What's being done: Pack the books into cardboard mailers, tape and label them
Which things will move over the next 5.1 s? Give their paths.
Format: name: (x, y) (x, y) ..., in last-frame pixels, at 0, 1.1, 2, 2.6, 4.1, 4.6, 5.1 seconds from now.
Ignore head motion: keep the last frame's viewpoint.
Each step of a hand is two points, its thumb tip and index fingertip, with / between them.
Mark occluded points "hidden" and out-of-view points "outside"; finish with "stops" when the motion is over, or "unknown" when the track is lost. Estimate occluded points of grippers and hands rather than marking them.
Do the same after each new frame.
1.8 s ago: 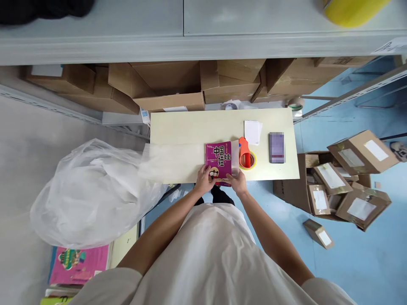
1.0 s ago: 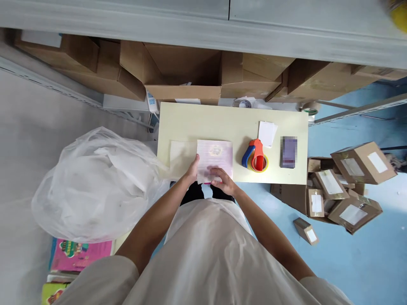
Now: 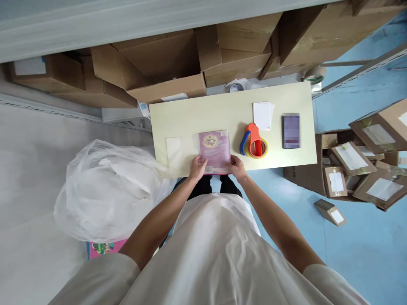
pink books: (216, 152) (209, 148) (210, 150) (211, 150) (175, 125) (171, 122) (171, 122)
translucent foam wrapping sheet: (200, 154) (200, 147) (202, 148) (202, 148) (157, 123) (150, 122) (154, 126)
left hand: (207, 159)/(202, 157) (193, 147)/(197, 150) (182, 147)/(178, 152) (179, 148)/(178, 150) (163, 138)/(157, 127) (165, 140)/(159, 129) (176, 178)/(175, 170)
right hand: (225, 164)/(226, 157) (205, 162)/(209, 155) (221, 160)/(225, 154) (219, 159)/(223, 155) (180, 137)/(180, 127) (179, 143)/(184, 129) (211, 173)/(213, 164)

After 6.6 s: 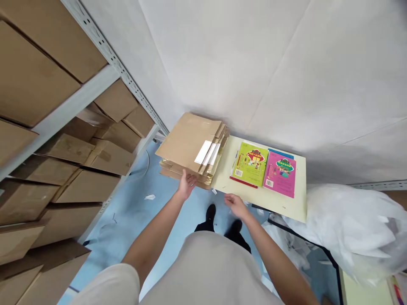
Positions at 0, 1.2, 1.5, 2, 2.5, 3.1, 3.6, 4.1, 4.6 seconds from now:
cardboard mailer box: hidden (217, 157) (220, 159) (219, 163) (219, 159) (244, 161) (265, 176) (336, 230) outside
stack of flattened cardboard boxes: (191, 145) (189, 134) (188, 133) (188, 136) (187, 136) (193, 143) stops
left hand: (184, 170)/(193, 174) (187, 153)/(190, 152) (187, 153)/(190, 153) (185, 154)/(189, 154) (185, 153)/(189, 152) (196, 161)/(199, 161) unknown
right hand: (225, 201)/(224, 197) (216, 168)/(217, 163) (222, 172)/(223, 168) (217, 179)/(222, 173) (228, 171)/(232, 164) (261, 181)/(271, 172) (299, 221)/(310, 210) outside outside

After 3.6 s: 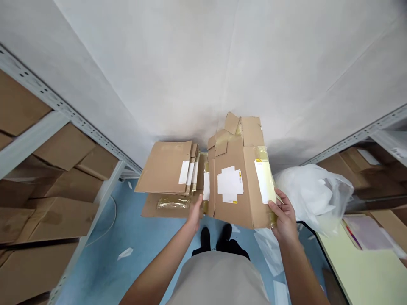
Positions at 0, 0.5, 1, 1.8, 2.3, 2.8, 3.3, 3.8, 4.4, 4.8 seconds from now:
cardboard mailer box: (238, 176) (295, 199) outside outside outside outside outside outside outside outside
right hand: (270, 201)/(275, 191) (353, 273)/(351, 255) outside outside outside outside outside outside outside outside

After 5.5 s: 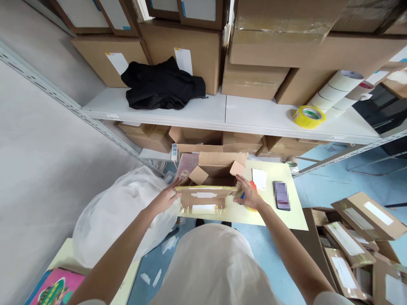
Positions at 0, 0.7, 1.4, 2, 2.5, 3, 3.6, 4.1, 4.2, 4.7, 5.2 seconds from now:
cardboard mailer box: (210, 185) (219, 188) (223, 189) (225, 187) (225, 188) (227, 194) (220, 198) (218, 200) (218, 200) (218, 200) (223, 198)
orange and blue tape dispenser: (251, 195) (251, 195) (251, 195) (256, 192) (262, 187) (269, 180) (237, 186) (233, 184) (234, 184) (241, 188) (239, 191)
left hand: (182, 196)/(185, 183) (197, 188)/(194, 177) (199, 186)/(195, 175) (219, 205)/(214, 180) (219, 207)/(214, 182) (225, 213)/(223, 188) (224, 177)/(226, 181) (219, 177)/(218, 180) (215, 176)/(215, 180) (192, 181)/(192, 183) (202, 188)/(202, 189)
right hand: (234, 199)/(235, 177) (243, 190)/(244, 182) (244, 187)/(245, 177) (257, 198)/(255, 195) unknown

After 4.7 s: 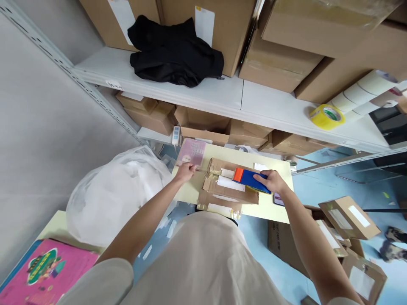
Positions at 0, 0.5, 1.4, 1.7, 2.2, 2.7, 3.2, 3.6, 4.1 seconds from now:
cardboard mailer box: (228, 186) (230, 188) (244, 189) (245, 186) (237, 181) (230, 178) (230, 178) (225, 179) (231, 181)
orange and blue tape dispenser: (252, 180) (249, 184) (288, 182) (298, 188) (287, 183) (283, 179) (294, 183) (281, 181) (274, 188)
left hand: (196, 167)/(196, 170) (205, 176)/(205, 177) (216, 197)/(228, 166) (216, 196)/(225, 165) (210, 194)/(217, 162) (253, 206)/(259, 176) (252, 200)/(257, 177) (252, 202)/(252, 189) (228, 178)/(223, 159)
right hand: (254, 176)/(263, 184) (250, 179)/(259, 186) (268, 182)/(278, 190) (286, 190)/(295, 196) (274, 186)/(283, 192) (267, 184)/(275, 189) (280, 188)/(288, 195) (255, 183)/(260, 185) (263, 198)/(263, 195)

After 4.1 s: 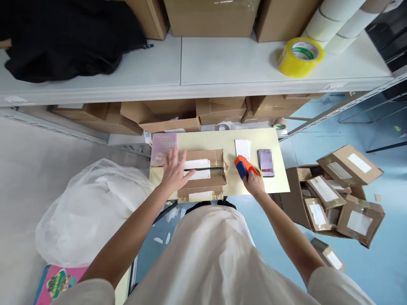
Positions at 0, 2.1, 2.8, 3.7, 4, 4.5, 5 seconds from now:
cardboard mailer box: (199, 173) (202, 170) (198, 161) (204, 160) (209, 160) stops
orange and blue tape dispenser: (246, 169) (228, 179) (228, 179) (228, 179) hidden hidden hidden
left hand: (195, 171)/(185, 151) (185, 173)/(176, 160) (193, 177)/(189, 175) (187, 181)/(174, 164) (159, 161)/(157, 158) (167, 161)/(161, 159) (151, 160)/(148, 156)
right hand: (245, 176)/(246, 173) (225, 174)/(226, 162) (215, 169)/(219, 143) (223, 183)/(237, 155) stops

